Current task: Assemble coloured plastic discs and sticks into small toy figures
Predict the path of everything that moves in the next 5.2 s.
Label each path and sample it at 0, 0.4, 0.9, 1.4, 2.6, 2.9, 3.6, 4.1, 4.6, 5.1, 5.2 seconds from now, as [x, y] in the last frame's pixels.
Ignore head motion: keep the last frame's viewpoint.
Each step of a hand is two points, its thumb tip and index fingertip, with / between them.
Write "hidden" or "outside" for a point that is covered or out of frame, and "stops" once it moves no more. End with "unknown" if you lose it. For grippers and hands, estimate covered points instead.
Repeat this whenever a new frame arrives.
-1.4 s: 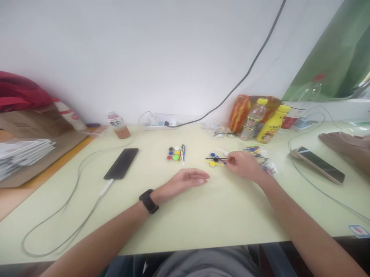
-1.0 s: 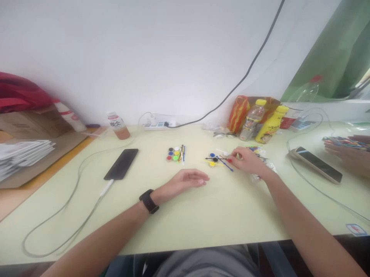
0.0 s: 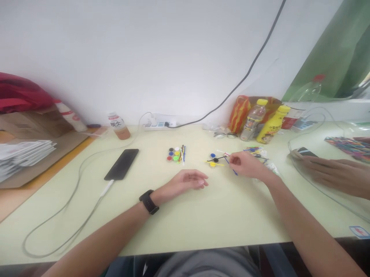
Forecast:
blue plastic disc: [213, 155] [213, 155] [213, 155] [213, 155] [199, 176] stops
blue plastic stick: [231, 167] [230, 152] [221, 153] [223, 155] [207, 169] [207, 170] [199, 182] [198, 175] [203, 175] [198, 178] [198, 178]
left hand: [205, 183]/[209, 180] [205, 182]/[209, 180] [206, 184]/[210, 181] [206, 185]/[210, 181] [199, 179]/[201, 173] [201, 182]/[199, 179] [204, 185]/[206, 177] [203, 184]/[205, 174] stops
right hand: [233, 166]/[233, 168] [231, 156]/[232, 155] [226, 156]/[224, 157] [228, 157]/[226, 158] [216, 166]/[210, 169] [217, 165]/[212, 169] [208, 173]/[205, 174] [209, 174]/[208, 175] stops

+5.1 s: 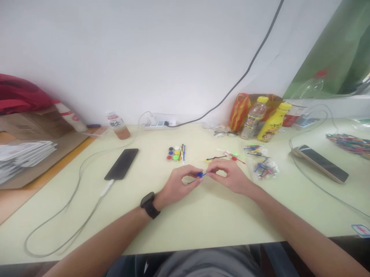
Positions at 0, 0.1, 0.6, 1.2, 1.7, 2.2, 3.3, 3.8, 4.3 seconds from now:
blue plastic stick: [198, 178] [198, 178] [198, 178] [204, 178] [202, 173] [202, 171] stops
left hand: [203, 181]/[204, 174] [202, 180]/[204, 173] [200, 181]/[202, 175] [204, 185]/[206, 179] [200, 175]/[199, 170] [200, 174]/[198, 169] stops
right hand: [209, 174]/[208, 177] [209, 174]/[208, 177] [209, 173]/[208, 174] [209, 173]/[208, 171] [211, 169]/[205, 157] [213, 165]/[206, 157] [214, 168]/[206, 164] [210, 173]/[219, 188] [212, 176]/[211, 154]

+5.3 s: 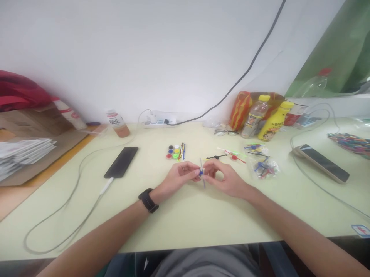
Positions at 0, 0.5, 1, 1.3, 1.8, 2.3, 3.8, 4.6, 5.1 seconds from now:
blue plastic disc: [201, 173] [202, 173] [201, 171] [201, 172] [201, 172] [200, 172] hidden [229, 159] hidden
blue plastic stick: [203, 173] [203, 174] [202, 173] [202, 173] [202, 173] [202, 173] [229, 164] [230, 159] hidden
left hand: [200, 173]/[201, 171] [201, 174]/[202, 172] [199, 173]/[200, 170] [200, 174]/[201, 170] [201, 174]/[201, 171] [200, 173]/[200, 171] [198, 167]/[197, 166] [192, 120]/[190, 137] [190, 109]/[194, 130]
right hand: [205, 178]/[204, 171] [209, 174]/[207, 153] [208, 176]/[223, 188] [205, 175]/[213, 182] [206, 174]/[209, 178] [210, 171]/[210, 181] [225, 157]/[233, 164] [187, 123]/[195, 137] [191, 114]/[197, 145]

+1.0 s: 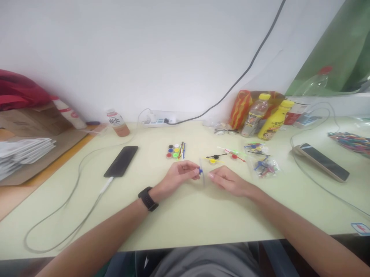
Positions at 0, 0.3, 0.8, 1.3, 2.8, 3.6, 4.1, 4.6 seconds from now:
blue plastic disc: [201, 171] [201, 172] [201, 172] [200, 171] hidden [229, 158] hidden hidden
blue plastic stick: [202, 172] [202, 172] [202, 173] [202, 172] [229, 164] [230, 158] hidden hidden
left hand: [199, 173]/[200, 170] [200, 173]/[201, 170] [201, 173]/[201, 170] [200, 173]/[200, 170] [198, 167]/[197, 165] [192, 119]/[190, 137] [189, 109]/[194, 129] [186, 110]/[202, 128]
right hand: [208, 176]/[223, 187] [205, 175]/[213, 181] [206, 174]/[209, 177] [210, 171]/[210, 181] [224, 156]/[233, 163] [187, 123]/[195, 137] [191, 114]/[197, 145] [192, 111]/[198, 142]

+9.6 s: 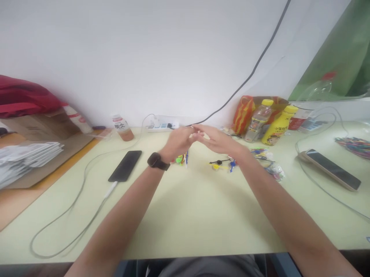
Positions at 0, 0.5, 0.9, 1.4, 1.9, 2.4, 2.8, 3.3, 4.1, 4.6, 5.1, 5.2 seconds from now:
clear empty plastic bag: [226, 131] [226, 131] [224, 132] [224, 131] [226, 130] [230, 129] [226, 155] [206, 197] [207, 181] [206, 174] [206, 182] [205, 182]
left hand: [200, 135]/[196, 139] [189, 143]/[187, 145] [198, 145]/[193, 150] [199, 144]/[195, 148] [195, 143]/[196, 144] [195, 137]/[198, 135] [198, 134]/[199, 126] [198, 172]/[198, 170] [194, 161]/[193, 165] [177, 148]/[180, 168] [197, 194]/[209, 170] [195, 189]/[207, 168]
right hand: [193, 138]/[191, 128] [223, 136]/[223, 144] [216, 143]/[215, 137] [213, 141]/[215, 134] [216, 137]/[216, 133] [228, 121]/[227, 118] [219, 135]/[218, 127] [211, 169]/[213, 169] [212, 183]/[208, 167] [221, 168]/[223, 164] [217, 178]/[219, 179] [218, 182]/[219, 182]

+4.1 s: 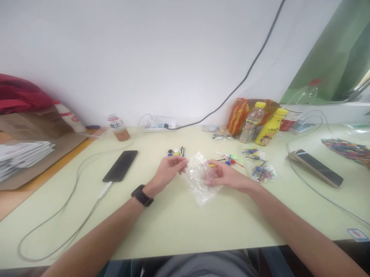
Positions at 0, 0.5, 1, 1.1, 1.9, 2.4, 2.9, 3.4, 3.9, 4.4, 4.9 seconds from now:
clear empty plastic bag: [201, 178] [199, 171] [198, 179] [198, 179] [195, 199] [203, 191] [207, 190] [204, 193] [204, 190] [202, 184] [201, 172]
left hand: [189, 161]/[188, 165] [173, 148]/[176, 167] [191, 192]/[204, 169] [190, 187]/[202, 167] [202, 219]/[219, 187] [192, 206]/[208, 177] [188, 204]/[207, 178] [193, 207]/[210, 181] [195, 200]/[207, 177] [192, 197]/[203, 174] [185, 182]/[197, 166]
right hand: [206, 181]/[203, 166] [216, 167]/[218, 163] [212, 177]/[213, 178] [212, 180]/[213, 181] [230, 245]/[189, 205] [237, 215]/[196, 191] [240, 208]/[199, 197] [230, 221]/[192, 199] [232, 231]/[194, 193] [227, 219]/[200, 187] [224, 172]/[222, 170]

